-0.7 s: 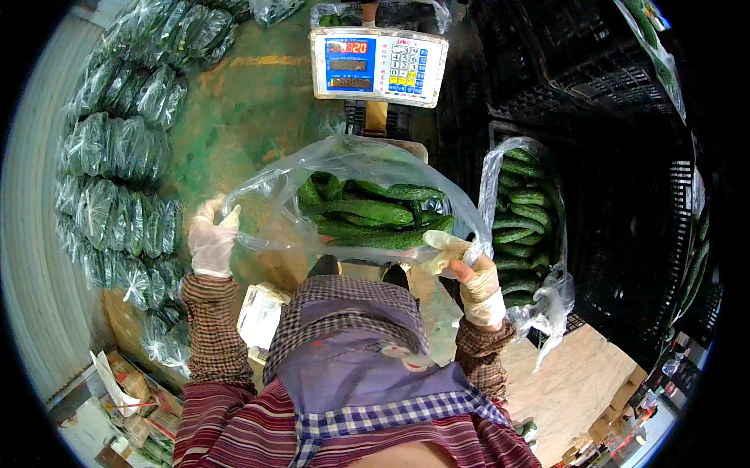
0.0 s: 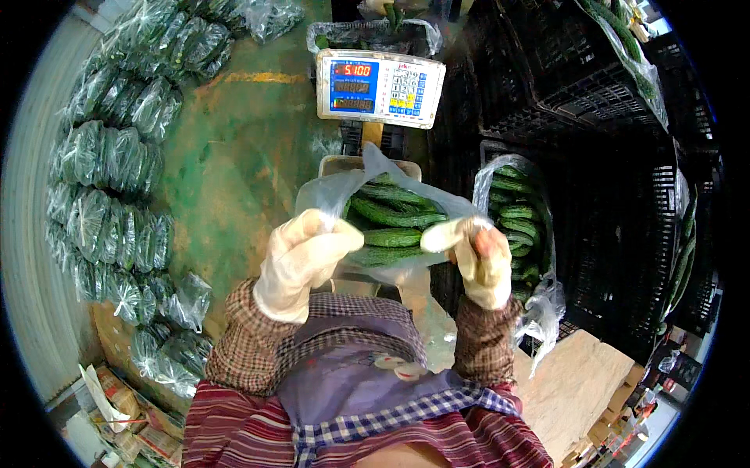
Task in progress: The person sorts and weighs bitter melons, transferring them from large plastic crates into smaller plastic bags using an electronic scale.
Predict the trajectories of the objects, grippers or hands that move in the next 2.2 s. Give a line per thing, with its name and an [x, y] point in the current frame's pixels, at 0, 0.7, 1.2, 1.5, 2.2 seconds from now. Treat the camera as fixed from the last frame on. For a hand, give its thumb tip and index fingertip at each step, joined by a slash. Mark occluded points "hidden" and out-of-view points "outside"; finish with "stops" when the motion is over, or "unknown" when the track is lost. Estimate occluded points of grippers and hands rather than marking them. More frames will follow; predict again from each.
clear plastic bag of green gourds: [387, 218] [365, 208] [370, 213] [363, 209] [360, 212]
left hand: [341, 229]/[348, 230] [311, 210]/[320, 205] [329, 181]/[322, 180] [318, 217]/[315, 217] [328, 185]/[330, 177]
right hand: [472, 224]/[443, 232] [403, 225]/[400, 230] [391, 248]/[396, 244] [402, 277]/[387, 275] [411, 266]/[417, 266]

